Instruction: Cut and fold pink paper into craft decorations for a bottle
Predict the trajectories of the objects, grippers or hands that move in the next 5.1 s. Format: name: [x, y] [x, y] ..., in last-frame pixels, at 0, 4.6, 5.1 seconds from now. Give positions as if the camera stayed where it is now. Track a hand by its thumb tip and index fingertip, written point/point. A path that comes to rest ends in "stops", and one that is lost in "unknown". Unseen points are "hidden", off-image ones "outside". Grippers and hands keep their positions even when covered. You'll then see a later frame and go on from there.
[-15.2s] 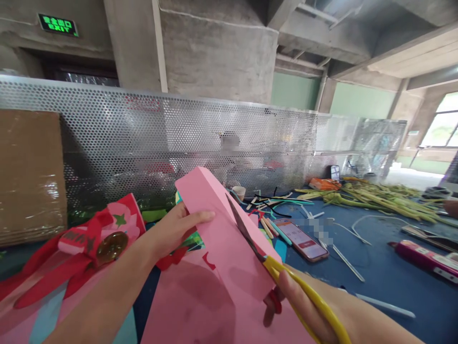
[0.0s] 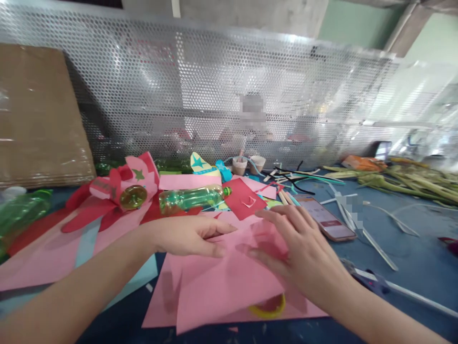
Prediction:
pink paper sheet: [229, 275] [243, 272] [247, 275]
green plastic bottle: [193, 200] [159, 272] [173, 281]
left hand: [229, 256]/[247, 245] [220, 204]/[224, 226] [220, 212]/[231, 229]
right hand: [251, 245]/[257, 217] [259, 224]/[259, 226] unknown

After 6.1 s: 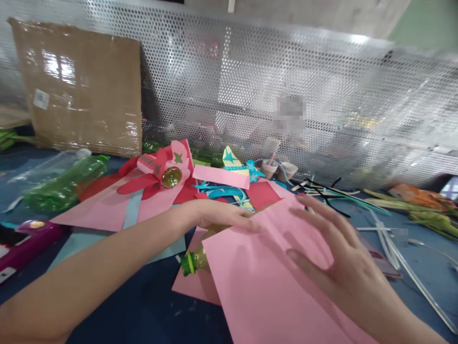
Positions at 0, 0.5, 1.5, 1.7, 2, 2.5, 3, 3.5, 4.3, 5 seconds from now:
pink paper sheet: [279, 282] [277, 276] [279, 275] [269, 255] [279, 211] [285, 219] [285, 221] [285, 220] [300, 142] [303, 147]
green plastic bottle: [200, 257] [225, 247] [229, 236] [251, 198] [287, 138] [290, 138] [284, 139] [289, 135] [280, 181] [275, 171]
left hand: [268, 234]/[269, 228] [266, 202]/[266, 222] [273, 215]/[273, 213] [259, 164]/[273, 195] [291, 183]/[272, 159] [268, 170]/[262, 177] [264, 161]/[259, 157] [261, 155]/[258, 154] [338, 219]/[318, 197] [312, 208]/[304, 194]
right hand: [289, 246]/[288, 212] [267, 243]/[263, 205] [280, 249]/[269, 213] [283, 234]/[284, 201] [296, 187]/[301, 175] [309, 191]/[290, 179] [326, 216]/[292, 194] [326, 200]/[292, 192] [284, 212]/[299, 179] [297, 206]/[298, 177]

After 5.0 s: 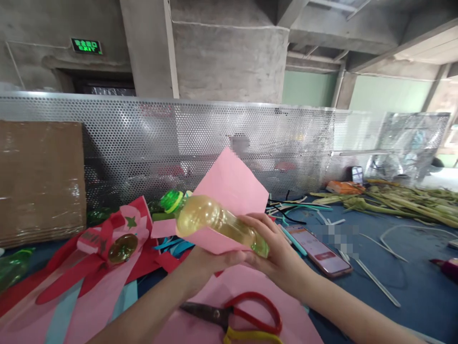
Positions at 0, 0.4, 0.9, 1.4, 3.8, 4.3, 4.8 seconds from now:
pink paper sheet: [230, 196] [219, 201] [246, 232] [230, 250] [263, 273] [273, 272] [234, 262]
green plastic bottle: [215, 223] [209, 208] [221, 235] [227, 231] [250, 248] [250, 250] [229, 248]
left hand: [245, 251]/[246, 233] [207, 206]/[210, 198] [217, 240]/[222, 235] [237, 268]/[241, 239] [248, 274]/[262, 251] [259, 267]/[264, 253] [238, 228]/[235, 226]
right hand: [238, 250]/[235, 221] [272, 199]/[266, 199] [256, 222]/[249, 229] [252, 234]/[233, 214] unknown

